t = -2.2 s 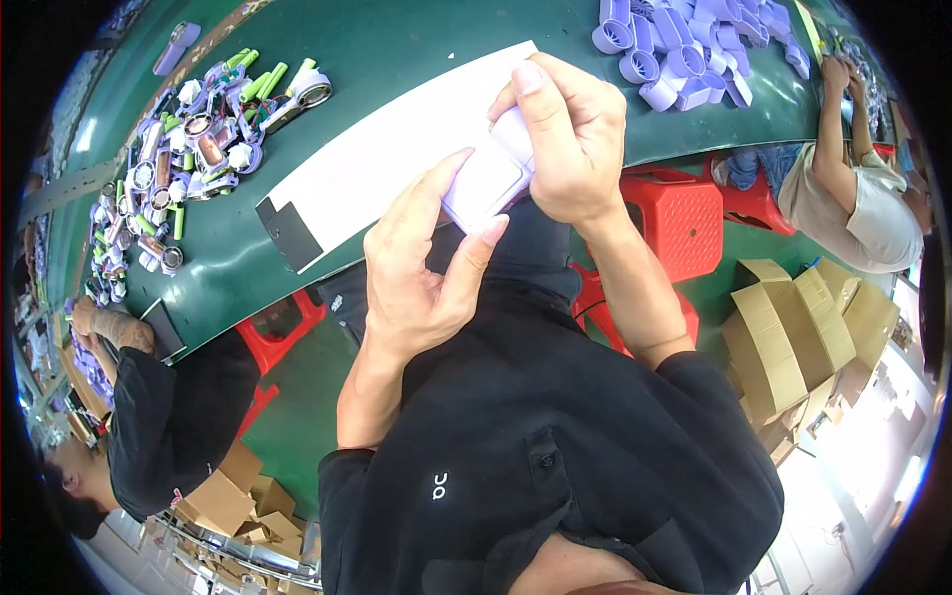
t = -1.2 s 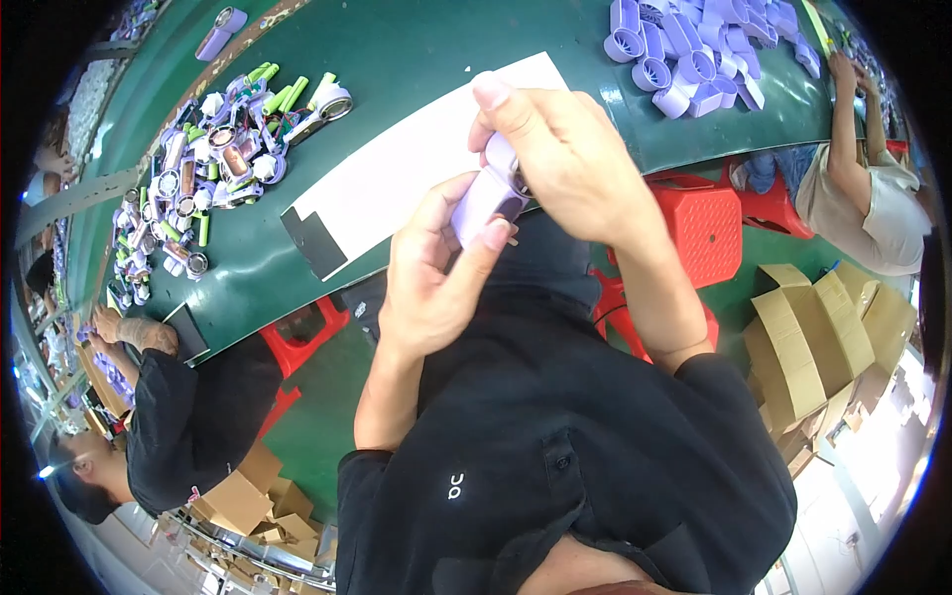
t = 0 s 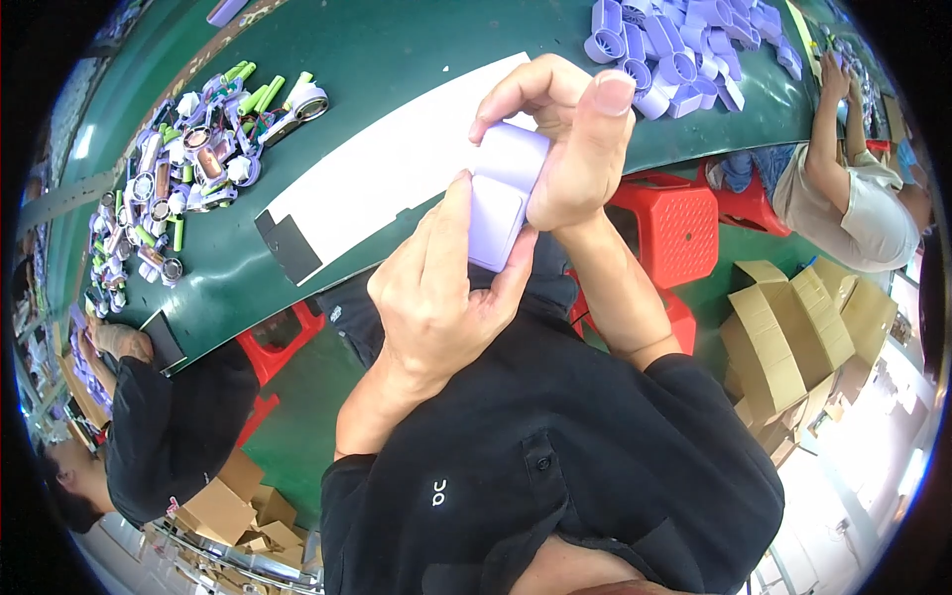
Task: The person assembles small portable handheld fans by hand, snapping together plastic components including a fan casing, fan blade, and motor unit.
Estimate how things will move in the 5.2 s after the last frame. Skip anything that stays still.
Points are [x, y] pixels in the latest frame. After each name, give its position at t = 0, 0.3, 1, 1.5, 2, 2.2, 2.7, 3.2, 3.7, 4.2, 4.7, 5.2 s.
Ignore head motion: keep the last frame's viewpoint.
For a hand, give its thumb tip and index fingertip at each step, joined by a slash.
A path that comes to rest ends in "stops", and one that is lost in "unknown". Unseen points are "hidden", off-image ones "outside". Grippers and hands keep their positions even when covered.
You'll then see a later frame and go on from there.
purple handheld fan: [501, 193] [488, 184] [503, 198] [495, 242] [412, 223] [355, 198] outside outside hidden hidden hidden hidden
purple fan casing: [605, 33] [605, 33] [605, 33] [605, 33] [605, 33] [605, 33] [605, 33] [605, 33] [605, 33] [590, 5] [288, 113] [418, 128]
fan motor unit with green battery: [295, 116] [295, 116] [295, 116] [295, 116] [295, 116] [295, 116] [295, 116] [303, 105] [414, 72] [398, 54] [500, 33] [546, 76]
left hand: [518, 228]/[465, 168] [508, 208]/[464, 156] [486, 201]/[480, 159] [461, 211]/[449, 155] [404, 192]/[388, 131] [375, 180]/[349, 128] outside outside outside [561, 20]/outside [233, 145]/[241, 85] [378, 134]/[388, 84]
right hand: [641, 92]/[485, 122] [554, 56]/[491, 81] [631, 61]/[527, 77] [605, 109]/[555, 119] [588, 121]/[548, 126] [575, 118]/[543, 127] [427, 75]/[438, 73] [353, 109]/[320, 92] [430, 97]/[439, 61] [438, 84]/[451, 51] [515, 54]/[499, 56] [570, 104]/[560, 80]

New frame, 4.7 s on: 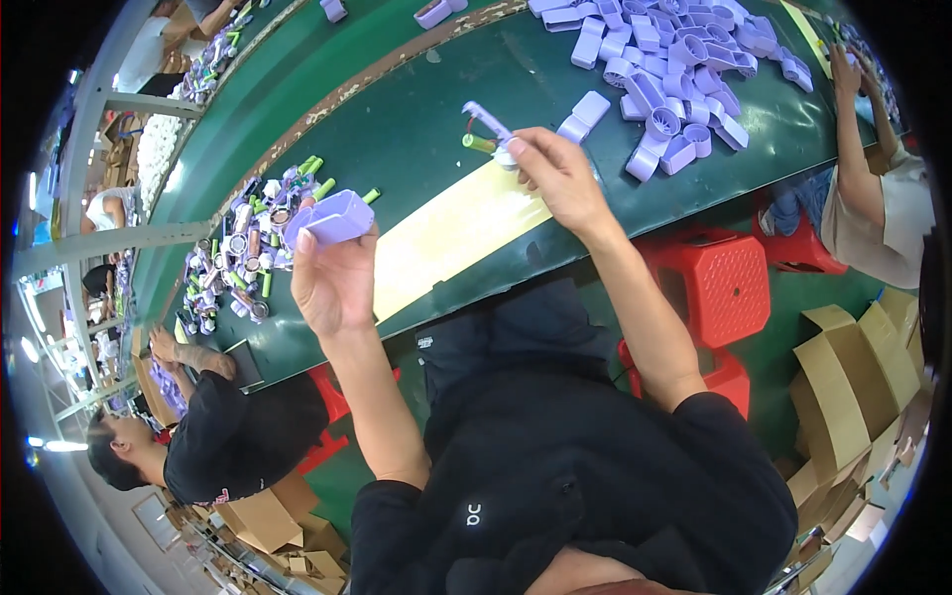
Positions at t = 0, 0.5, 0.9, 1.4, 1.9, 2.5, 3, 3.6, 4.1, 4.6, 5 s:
purple fan casing: [330, 220] [421, 224] [455, 248] [465, 232] [440, 210] [408, 202] [418, 199] [435, 187] [447, 185] stops
fan motor unit with green battery: [494, 131] [518, 168] [562, 188] [563, 164] [514, 181] [483, 211] [476, 224] [471, 238] [475, 230] [483, 228] [483, 224]
left hand: [302, 233]/[306, 189] [405, 225]/[416, 183] [451, 244]/[446, 208] [472, 234]/[467, 194] [481, 201]/[457, 176] [450, 195]/[432, 160] [407, 180]/[429, 167] [450, 210]/[458, 170] [476, 217]/[457, 163] [478, 223]/[449, 167] [479, 229]/[447, 163]
right hand: [510, 146]/[504, 147] [548, 187]/[542, 165] [583, 205]/[576, 177] [534, 195]/[517, 179] [498, 202]/[493, 177] [492, 198]/[494, 194] [486, 196]/[487, 194] [475, 215]/[480, 213] [486, 201]/[488, 196] stops

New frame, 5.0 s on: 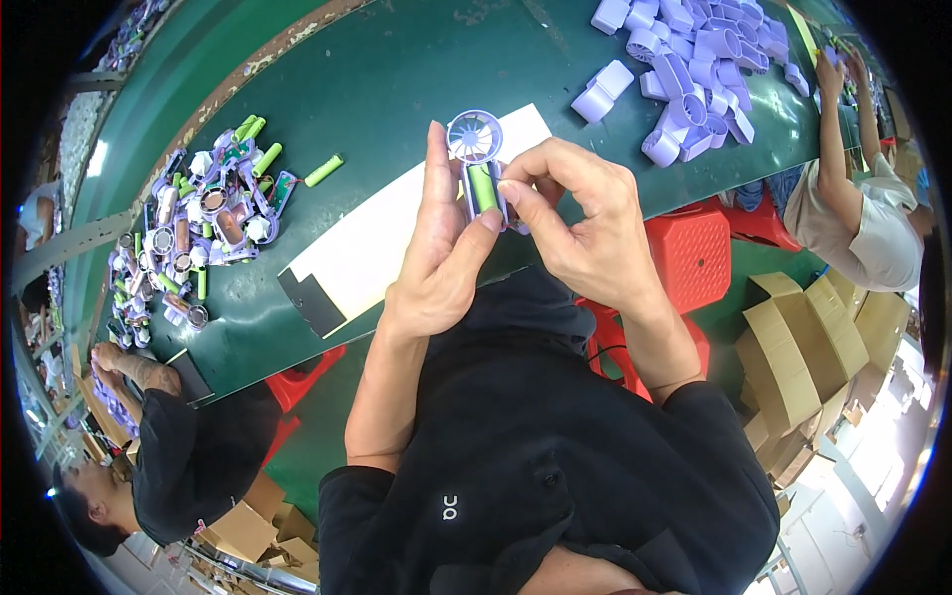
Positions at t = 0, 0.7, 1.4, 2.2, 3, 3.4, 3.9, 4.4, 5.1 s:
purple fan casing: [479, 164] [469, 169] [450, 177] [261, 269] [305, 329] [304, 326] [358, 270] [373, 251] [379, 242]
fan motor unit with green battery: [516, 219] [502, 241] [484, 249] [332, 305] [348, 358] [351, 361] [408, 344] [416, 327] [420, 311]
black foam pad: hidden hidden hidden hidden [332, 294] [347, 300] [372, 331] [376, 287] [382, 277]
left hand: [491, 216]/[445, 127] [479, 204]/[432, 123] [461, 207]/[429, 130] [283, 292]/[248, 239] [316, 341]/[288, 308] [320, 342]/[275, 309] [376, 310]/[306, 244] [383, 293]/[332, 226] [391, 285]/[342, 219]
right hand: [511, 185]/[516, 181] [506, 196]/[515, 190] [500, 217]/[502, 200] [451, 256]/[446, 231] [330, 291]/[321, 276] [358, 306]/[359, 293] [389, 332]/[385, 315] [387, 284]/[394, 266] [389, 274]/[402, 258]

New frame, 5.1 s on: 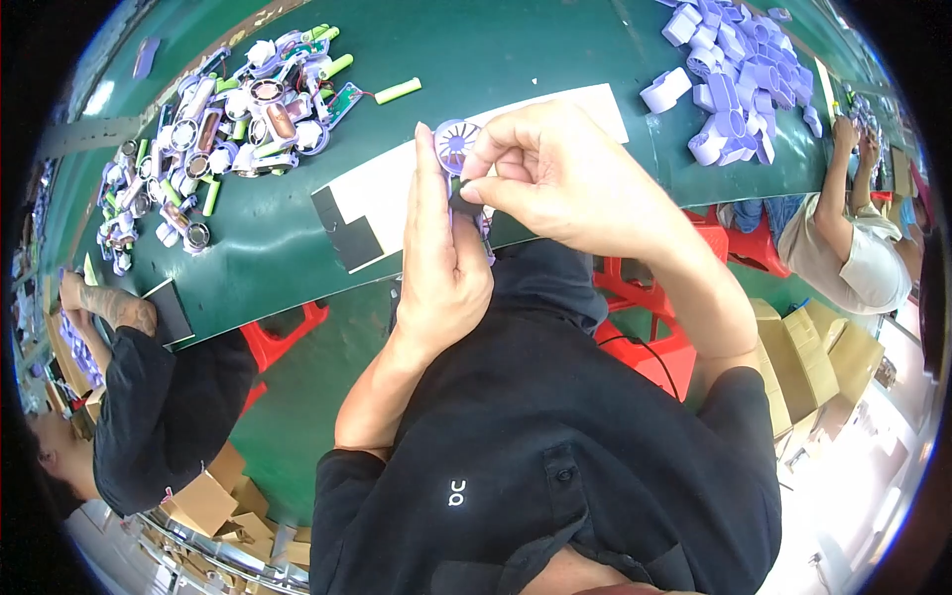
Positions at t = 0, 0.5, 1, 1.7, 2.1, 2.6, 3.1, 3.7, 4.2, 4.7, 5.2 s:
purple fan casing: [458, 167] [450, 161] [451, 155] [462, 141] [502, 152] [501, 151] [512, 144] [505, 136] [517, 156] [526, 163] [535, 165]
fan motor unit with green battery: [488, 245] [491, 241] hidden hidden [513, 236] [521, 229] [530, 223] [533, 252] [587, 206] [579, 173] [578, 178]
black foam pad: [466, 196] [457, 196] [464, 183] [476, 164] [497, 173] [502, 167] [507, 161] [505, 155] [516, 181] hidden hidden
left hand: [456, 215]/[426, 133] [460, 213]/[419, 136] [468, 191]/[424, 125] [475, 177]/[425, 111] [490, 184]/[459, 105] [490, 186]/[474, 112] [504, 185]/[497, 99] [529, 185]/[489, 96] [518, 211]/[494, 107] [546, 216]/[514, 114] [556, 218]/[515, 110]
right hand: [479, 192]/[488, 183] [474, 182]/[473, 179] [493, 179]/[491, 183] [486, 178]/[511, 120] [534, 178]/[546, 94] [499, 169]/[500, 128] [562, 153]/[538, 100] [552, 284]/[539, 236] [598, 216]/[619, 150] [583, 174]/[595, 126] [577, 167]/[584, 118]

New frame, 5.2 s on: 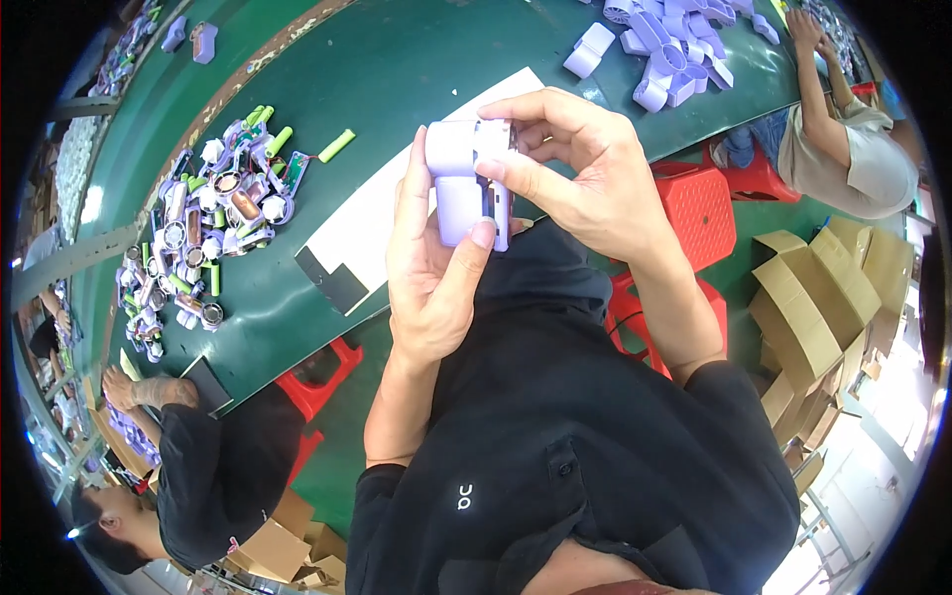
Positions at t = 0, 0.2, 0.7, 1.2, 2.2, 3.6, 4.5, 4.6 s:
purple fan casing: [454, 178] [464, 179] [538, 200] [554, 208] [543, 211] [184, 197] [250, 107] [242, 97]
fan motor unit with green battery: [498, 176] [506, 176] [582, 220] [594, 238] [570, 243] [149, 225] [247, 96] [260, 78]
fan motor unit with green battery: [295, 174] [295, 174] [295, 174] [295, 174] [295, 174] [251, 143] [371, 130] [392, 104]
left hand: [487, 221]/[422, 134] [492, 221]/[426, 133] [543, 249]/[504, 146] [543, 241]/[546, 182] [546, 237]/[514, 179] [180, 247]/[208, 173] [286, 130]/[263, 112] [286, 116]/[249, 106]
right hand: [494, 166]/[486, 116] [488, 167]/[477, 115] [532, 103]/[490, 129] [545, 101]/[527, 144] [554, 92]/[534, 135] [318, 179]/[291, 167] [397, 142]/[362, 109] [415, 125]/[379, 85]

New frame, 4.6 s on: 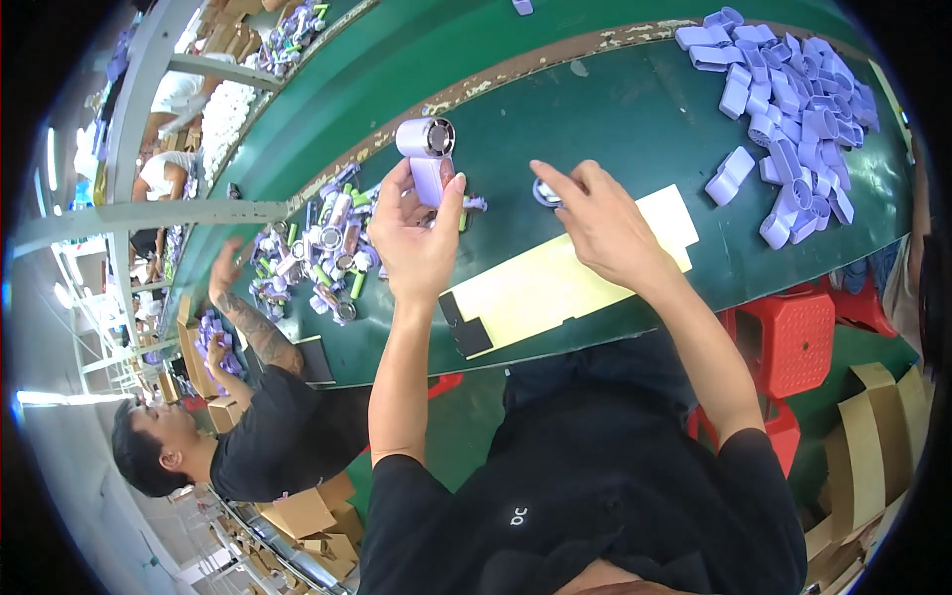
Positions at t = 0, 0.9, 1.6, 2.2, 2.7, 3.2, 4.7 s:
purple fan casing: [421, 156] [391, 20] [494, 4] [494, 4] [494, 4] hidden hidden
fan motor unit with green battery: [442, 153] [404, 19] [582, 6] [582, 6] hidden hidden hidden
fan motor unit with green battery: [552, 196] [619, 138] [653, 213] [804, 289] [715, 253] [706, 251] [636, 241]
purple fan casing: [729, 176] [729, 176] [729, 176] [673, 152] [542, 197] [543, 186] [564, 242]
left hand: [458, 183]/[424, 160] [417, 20]/[385, 15] [678, 119]/[671, 81] [650, 174]/[651, 160] [509, 226]/[517, 214] [544, 180]/[514, 212] [581, 265]/[543, 206]
right hand: [568, 217]/[543, 173] [615, 168]/[626, 129] [648, 212]/[650, 199] [762, 299]/[775, 280] [700, 255]/[718, 235] [639, 241]/[642, 238] [642, 234]/[646, 233]

